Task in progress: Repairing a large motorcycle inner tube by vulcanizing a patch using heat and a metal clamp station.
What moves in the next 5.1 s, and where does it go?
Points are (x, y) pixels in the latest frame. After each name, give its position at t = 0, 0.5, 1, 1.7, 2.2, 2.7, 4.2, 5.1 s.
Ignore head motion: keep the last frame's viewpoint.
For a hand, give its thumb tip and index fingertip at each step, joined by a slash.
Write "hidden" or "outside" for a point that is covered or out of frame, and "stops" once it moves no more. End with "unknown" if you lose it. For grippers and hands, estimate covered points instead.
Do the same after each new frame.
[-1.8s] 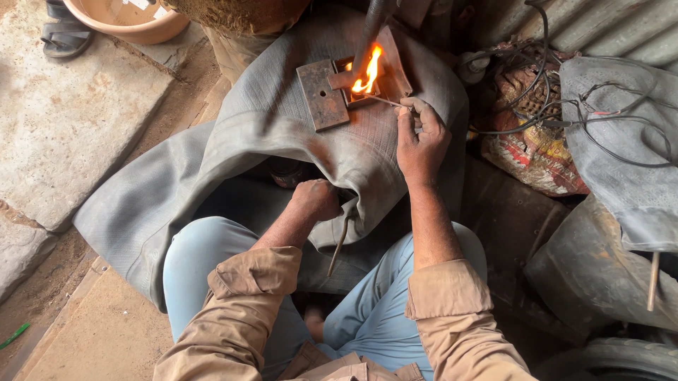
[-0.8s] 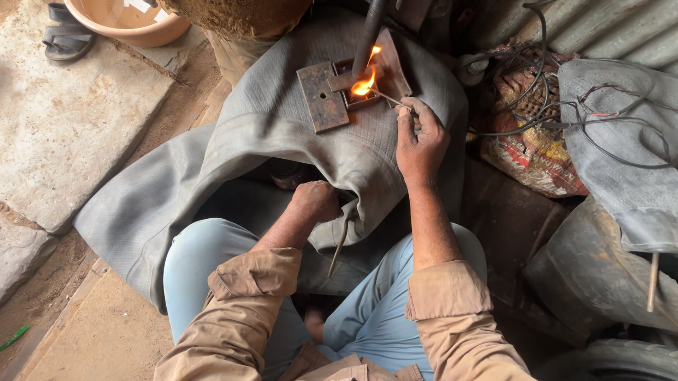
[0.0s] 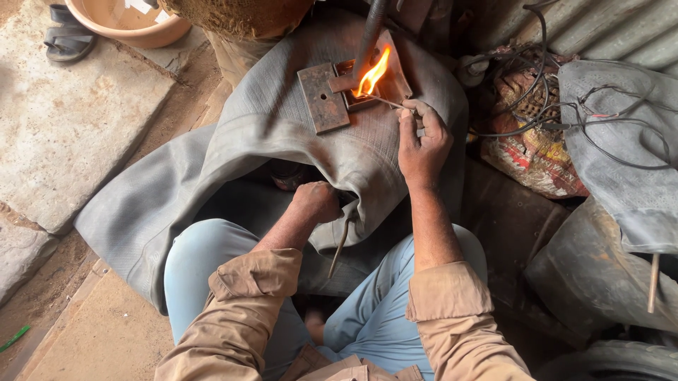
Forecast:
thin metal rod: (392, 104) (407, 104) (418, 99) (407, 103) (423, 112) (424, 92) (401, 99) (400, 99)
left hand: (340, 216)/(332, 200) (339, 215)/(333, 199) (326, 145)/(309, 122) (350, 159)/(321, 104) (357, 168)/(294, 109) (355, 171)/(297, 105) stops
right hand: (406, 110)/(405, 102) (426, 111)/(422, 102) (436, 110)/(432, 99) (430, 111)/(427, 104) (443, 117)/(441, 107) (450, 91)/(445, 86) (416, 100)/(413, 93) (415, 101)/(412, 93)

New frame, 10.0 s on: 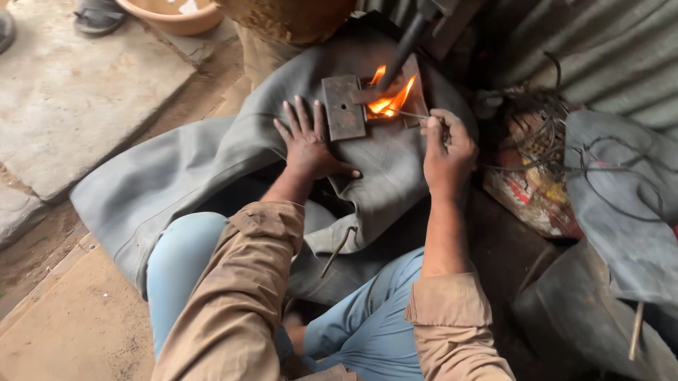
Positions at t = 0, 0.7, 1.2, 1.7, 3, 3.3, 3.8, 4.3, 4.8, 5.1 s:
right hand: (435, 119)/(435, 111) (423, 119)/(423, 111) (414, 123)/(414, 111) (409, 126)/(409, 114) (425, 121)/(422, 115) (426, 120)/(423, 114) (434, 120)/(432, 113) stops

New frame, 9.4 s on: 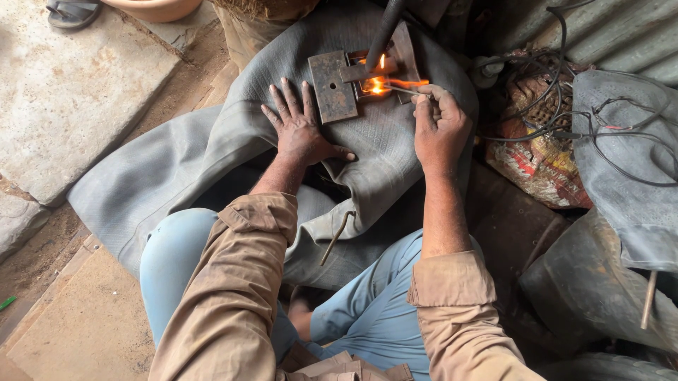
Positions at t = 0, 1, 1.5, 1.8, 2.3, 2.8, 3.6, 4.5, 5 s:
thin metal rod: (408, 91) (566, 74) (542, 67) (526, 63) (475, 83) (474, 81) (465, 89) (440, 97) (433, 98)
left hand: (352, 160)/(302, 83) (352, 160)/(303, 83) (352, 160)/(303, 84) (351, 161)/(302, 85) (350, 161)/(301, 84) (350, 161)/(301, 85) (351, 161)/(301, 85) (322, 195)/(313, 199) (332, 193)/(326, 195)
right hand: (422, 95)/(419, 87) (589, 100)/(595, 84) (587, 109)/(588, 94) (547, 99)/(540, 86) (527, 105)/(515, 94) (522, 104)/(509, 92) (494, 100)/(483, 90) (462, 126)/(462, 111) (454, 125)/(453, 110)

